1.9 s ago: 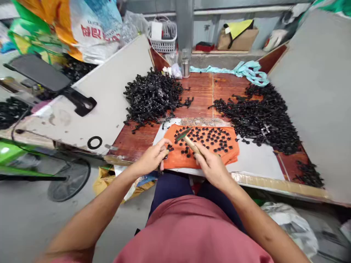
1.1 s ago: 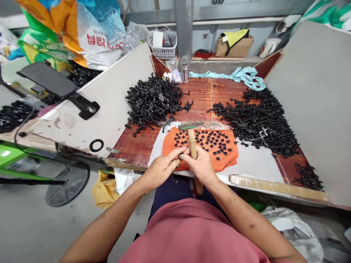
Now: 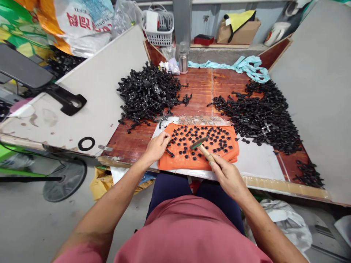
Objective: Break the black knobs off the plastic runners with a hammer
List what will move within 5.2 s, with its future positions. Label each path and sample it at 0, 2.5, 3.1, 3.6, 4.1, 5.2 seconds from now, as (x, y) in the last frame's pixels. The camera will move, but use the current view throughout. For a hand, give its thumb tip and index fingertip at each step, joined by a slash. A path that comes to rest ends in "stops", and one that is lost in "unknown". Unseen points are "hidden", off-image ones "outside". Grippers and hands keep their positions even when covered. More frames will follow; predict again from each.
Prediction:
wooden-handled hammer with green head: (208, 156) (273, 139) (222, 160) (200, 182) (209, 185) (202, 158)
black plastic runner with knobs: hidden hidden hidden (172, 160) (179, 157) (178, 160)
left hand: (169, 138)/(170, 139) (180, 123)/(181, 114) (211, 149)/(210, 135) (175, 154)/(172, 155) (181, 150)/(175, 151) (178, 154)/(176, 154)
right hand: (211, 162)/(205, 153) (269, 139)/(268, 136) (222, 158)/(215, 156) (200, 189)/(195, 188) (212, 190)/(202, 178) (204, 161)/(197, 148)

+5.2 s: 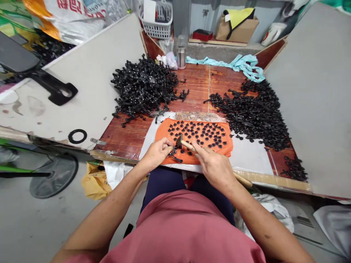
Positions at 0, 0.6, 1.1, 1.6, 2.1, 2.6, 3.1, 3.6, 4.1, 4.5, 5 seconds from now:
wooden-handled hammer with green head: (197, 152) (198, 151) (209, 147) (213, 157) (210, 158) (209, 159) (205, 152) (200, 157) (200, 162) (201, 165) (202, 170)
black plastic runner with knobs: (174, 154) (171, 151) (174, 147) (177, 148) (178, 150) (178, 150) (178, 151) (177, 149) (176, 155) (174, 150) (173, 143)
left hand: (174, 148)/(172, 148) (173, 159)/(177, 157) (173, 145)/(170, 150) (175, 149)/(175, 152) (176, 151)/(175, 154) (177, 152)/(176, 155) (177, 151)/(177, 154) (178, 152)/(179, 156) (167, 160)/(175, 168) (170, 155)/(173, 157) (170, 143)/(168, 149)
right hand: (199, 154)/(193, 142) (197, 154)/(190, 142) (211, 153)/(206, 139) (215, 162)/(211, 149) (212, 163)/(207, 149) (211, 163)/(205, 150) (207, 160)/(201, 144) (208, 164)/(199, 149) unknown

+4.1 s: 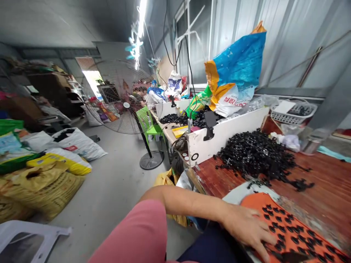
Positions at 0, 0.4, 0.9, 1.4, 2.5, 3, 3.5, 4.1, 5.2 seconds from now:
black plastic runner with knobs: (273, 251) (275, 244) (274, 232) (272, 236) (266, 234) (271, 245) hidden hidden hidden
left hand: (256, 243)/outside (268, 244)/(268, 249) (268, 228)/(262, 231) (268, 233)/(258, 233) (269, 239)/(260, 233) (273, 236)/(264, 235) unknown

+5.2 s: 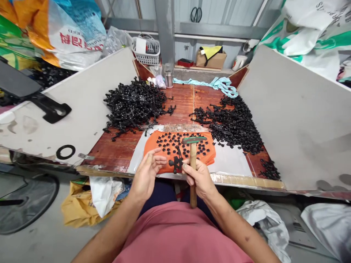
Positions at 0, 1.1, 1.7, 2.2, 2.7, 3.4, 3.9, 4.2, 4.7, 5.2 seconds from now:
wooden-handled hammer with green head: (193, 159) (187, 178) (186, 177) (186, 177) (186, 153) (181, 154) (182, 152) (174, 158) (173, 158) (181, 156)
black plastic runner with knobs: (177, 164) (151, 154) (157, 151) (158, 151) (162, 148) (159, 151) (155, 155) (161, 160) (162, 162) (151, 153)
left hand: (158, 154)/(162, 149) (151, 150)/(149, 159) (158, 144)/(157, 154) (159, 147)/(158, 155) (161, 146)/(158, 153) (158, 149)/(160, 150) (158, 151)/(158, 143) (163, 154)/(160, 144) (161, 163)/(163, 157) (151, 148)/(150, 152)
right hand: (183, 164)/(183, 166) (186, 182)/(186, 185) (185, 179)/(182, 177) (186, 178)/(181, 176) (188, 158)/(184, 146) (180, 156)/(175, 145) (183, 157)/(178, 150) (167, 165)/(170, 164) (167, 167)/(167, 166) (178, 163)/(176, 164)

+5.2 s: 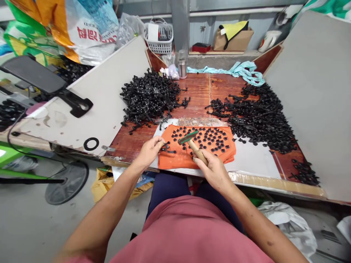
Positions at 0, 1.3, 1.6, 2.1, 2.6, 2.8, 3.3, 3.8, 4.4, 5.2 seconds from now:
wooden-handled hammer with green head: (198, 153) (200, 163) (202, 157) (192, 142) (192, 143) (192, 143) (191, 143) (205, 140) (216, 155) (212, 156)
black plastic runner with knobs: (167, 148) (173, 143) (173, 143) (173, 143) (173, 143) (173, 144) (173, 144) (170, 146) (180, 147) (181, 147)
left hand: (167, 143)/(165, 147) (171, 138)/(169, 140) (171, 139)/(169, 140) (172, 139)/(170, 140) (171, 139)/(170, 140) (170, 139)/(170, 140) (170, 141)/(171, 138) (172, 149)/(174, 145) (177, 149)/(179, 146) (180, 149)/(180, 148)
right hand: (195, 160)/(193, 160) (201, 168)/(197, 169) (203, 162)/(198, 157) (192, 143)/(185, 132) (194, 144)/(186, 132) (192, 143)/(184, 133) (193, 146)/(184, 134) (206, 144)/(200, 132) (220, 163)/(213, 147) (216, 162)/(208, 148)

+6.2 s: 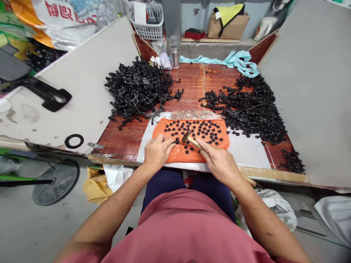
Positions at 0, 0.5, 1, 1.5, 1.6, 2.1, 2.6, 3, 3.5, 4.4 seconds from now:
wooden-handled hammer with green head: (201, 147) (196, 143) (195, 147) (194, 147) (194, 147) (209, 149) (196, 155) (194, 150) (213, 151) (293, 89)
black plastic runner with knobs: (174, 142) (175, 142) (172, 142) (171, 141) (172, 141) (171, 146) (171, 150) (171, 150) (169, 145) hidden
left hand: (174, 144)/(173, 143) (175, 144)/(173, 143) (174, 144)/(172, 144) (175, 144)/(172, 143) (174, 144)/(172, 143) (168, 147)/(172, 146) (172, 153)/(172, 149) (172, 153)/(172, 149) (167, 143)/(167, 139) (210, 150)/(206, 149)
right hand: (204, 152)/(197, 138) (199, 149)/(191, 135) (200, 151)/(189, 136) (198, 151)/(188, 137) (197, 151)/(187, 138) (212, 156)/(205, 139) (201, 160)/(191, 145) (198, 159)/(189, 143) (216, 158)/(212, 154) (279, 95)/(278, 97)

